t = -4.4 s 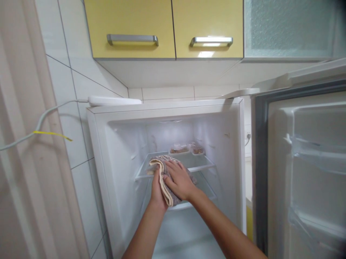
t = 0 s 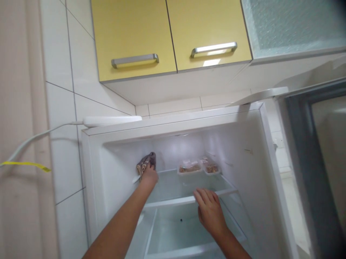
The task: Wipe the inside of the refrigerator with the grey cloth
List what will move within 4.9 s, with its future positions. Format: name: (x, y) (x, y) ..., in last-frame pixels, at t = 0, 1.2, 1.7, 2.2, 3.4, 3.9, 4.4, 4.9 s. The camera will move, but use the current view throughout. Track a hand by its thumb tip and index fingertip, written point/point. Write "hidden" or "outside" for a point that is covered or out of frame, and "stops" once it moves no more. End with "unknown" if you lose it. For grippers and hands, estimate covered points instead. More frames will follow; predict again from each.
grey patterned cloth: (146, 164) hidden (151, 166) (131, 187) (145, 167) (152, 161) (156, 156) (143, 148)

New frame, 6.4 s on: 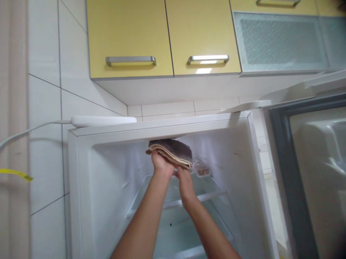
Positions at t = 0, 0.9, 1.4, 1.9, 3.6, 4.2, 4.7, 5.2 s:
grey patterned cloth: (170, 153) (198, 141) (195, 141) (193, 141) (207, 149) (223, 166) (205, 154) (200, 153)
left hand: (158, 144)/(165, 141) (156, 193)/(156, 188) (157, 194)/(157, 189) stops
right hand: (178, 167)/(173, 161) (206, 130)/(201, 124) unknown

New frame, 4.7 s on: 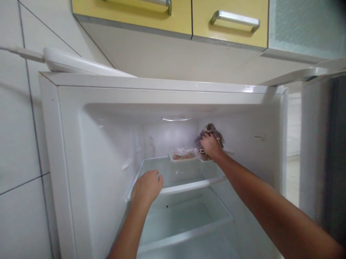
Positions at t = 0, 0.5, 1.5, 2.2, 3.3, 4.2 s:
grey patterned cloth: (210, 140) (203, 138) (226, 137) (218, 128) (154, 146) (192, 139)
right hand: (202, 142)/(201, 143) (197, 141)/(195, 143) (220, 146)/(215, 138) (211, 133)/(209, 126) (152, 145)/(148, 144) (193, 137)/(192, 133)

